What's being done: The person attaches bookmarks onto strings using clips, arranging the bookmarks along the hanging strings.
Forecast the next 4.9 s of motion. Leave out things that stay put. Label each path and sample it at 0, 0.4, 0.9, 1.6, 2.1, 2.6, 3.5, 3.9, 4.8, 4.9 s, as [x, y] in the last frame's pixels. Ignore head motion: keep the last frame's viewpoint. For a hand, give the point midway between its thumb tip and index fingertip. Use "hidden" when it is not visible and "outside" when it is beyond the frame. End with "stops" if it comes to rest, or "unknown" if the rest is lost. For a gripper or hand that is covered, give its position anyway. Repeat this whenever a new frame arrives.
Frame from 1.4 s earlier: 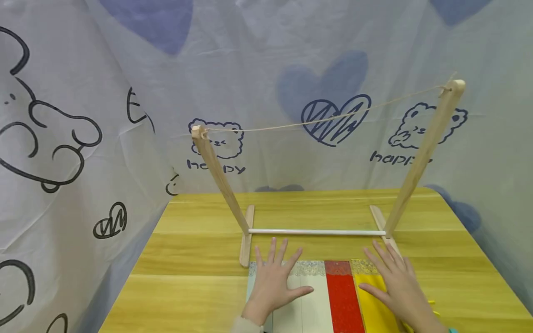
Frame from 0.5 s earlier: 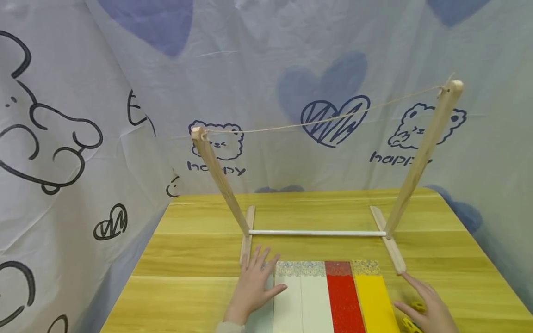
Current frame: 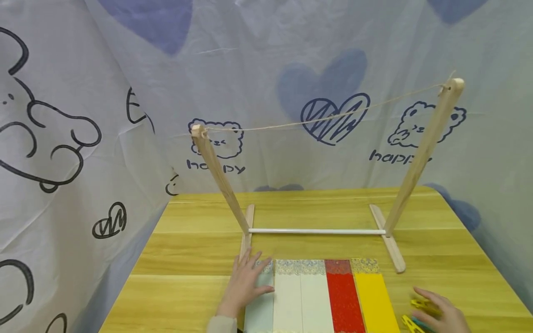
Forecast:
yellow plastic clothespin: [422, 303] [422, 303] [422, 303] [422, 303] [422, 303] [422, 303] [423, 304] [423, 302] [423, 290] [423, 288]
right hand: [402, 293] [412, 296] [416, 298] [415, 297] [417, 298] [415, 296] [419, 297] [416, 297] [419, 283] [419, 282]

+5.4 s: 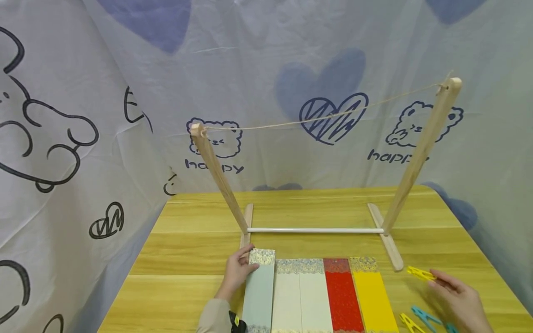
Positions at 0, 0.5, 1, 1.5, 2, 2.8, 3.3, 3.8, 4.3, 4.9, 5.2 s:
pale blue bookmark with patterned ends: [260, 293] [261, 284] [262, 270] [263, 254] [261, 232] [256, 212] [256, 207] [256, 202] [249, 191] [248, 188] [246, 187]
yellow plastic clothespin: [421, 274] [409, 262] [400, 249] [391, 231] [378, 213] [347, 174] [329, 150] [303, 135] [279, 123] [252, 120] [251, 129]
left hand: [255, 250] [254, 239] [252, 225] [250, 210] [244, 192] [240, 174] [235, 167] [232, 163] [226, 156] stops
right hand: [415, 267] [407, 254] [402, 243] [391, 227] [379, 211] [350, 173] [334, 149] [310, 135] [287, 123] [262, 117] [260, 124]

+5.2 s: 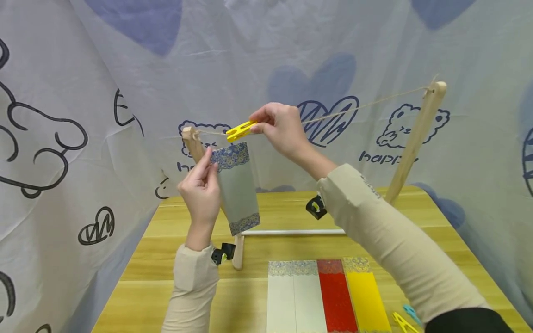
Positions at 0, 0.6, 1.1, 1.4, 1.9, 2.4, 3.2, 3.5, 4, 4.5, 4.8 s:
yellow plastic clothespin: [241, 131] [238, 139] [234, 139] stops
left hand: [214, 155] [213, 153] [210, 153] [211, 153] [209, 153] [210, 154] [209, 160] [214, 163] [223, 173] [237, 187] [241, 195]
right hand: [250, 126] [246, 132] [243, 132] [241, 133] [238, 136] [233, 128] [264, 131] [276, 139] [298, 148] [318, 156] [327, 166]

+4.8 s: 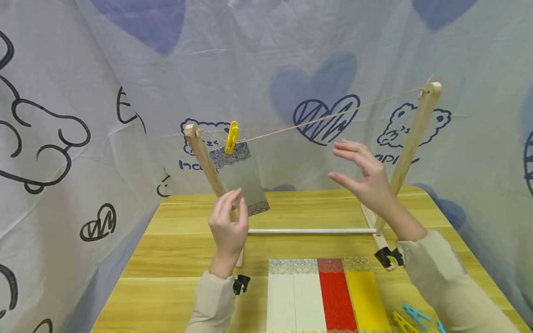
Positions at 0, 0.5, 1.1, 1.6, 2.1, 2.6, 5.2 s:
left hand: [241, 193] [252, 207] [262, 224] [265, 233] [270, 242] [279, 253] [284, 277]
right hand: [326, 164] [346, 182] [363, 207] [369, 234] [378, 260] [381, 278] [385, 308]

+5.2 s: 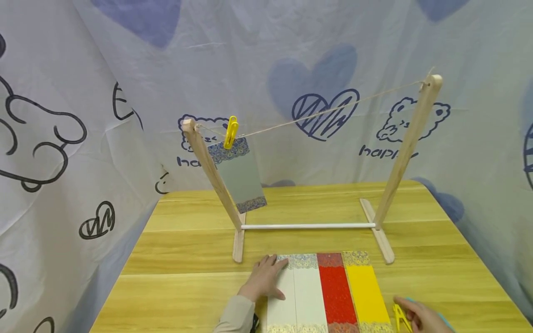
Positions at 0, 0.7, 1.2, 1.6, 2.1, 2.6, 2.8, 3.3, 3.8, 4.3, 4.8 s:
yellow plastic clothespin: [402, 318] [402, 318] [400, 316] [401, 314] [400, 315] [399, 317] [398, 315] [397, 311] [399, 311] [398, 306] [392, 298]
left hand: [284, 273] [283, 269] [282, 264] [281, 264] [281, 261] [274, 250] [273, 250] [275, 251] [274, 248] stops
right hand: [385, 303] [388, 308] [390, 307] [390, 306] [389, 306] [389, 303] [390, 307] [388, 304] [391, 298] [390, 298] [383, 286]

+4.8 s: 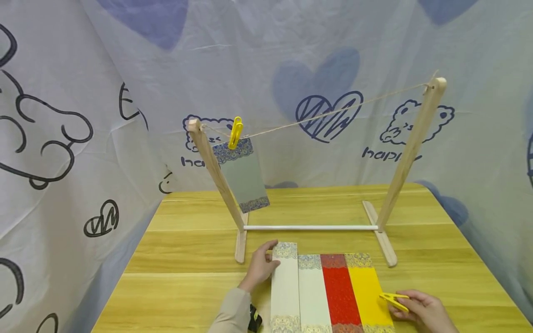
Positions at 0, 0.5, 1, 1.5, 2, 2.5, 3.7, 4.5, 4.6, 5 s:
cream bookmark with patterned ends: [285, 287] [285, 287] [285, 287] [284, 286] [285, 286] [285, 282] [292, 238] [290, 209] [291, 207] [287, 196]
yellow plastic clothespin: [394, 301] [394, 287] [385, 285] [383, 278] [376, 271] [372, 263] [358, 200] [325, 151] [321, 143] [301, 122]
left hand: [276, 246] [276, 247] [276, 246] [275, 247] [275, 245] [276, 241] [276, 201] [273, 175] [273, 172] [267, 163]
right hand: [385, 288] [389, 279] [376, 278] [375, 264] [374, 267] [371, 256] [355, 199] [327, 152] [324, 144] [305, 123]

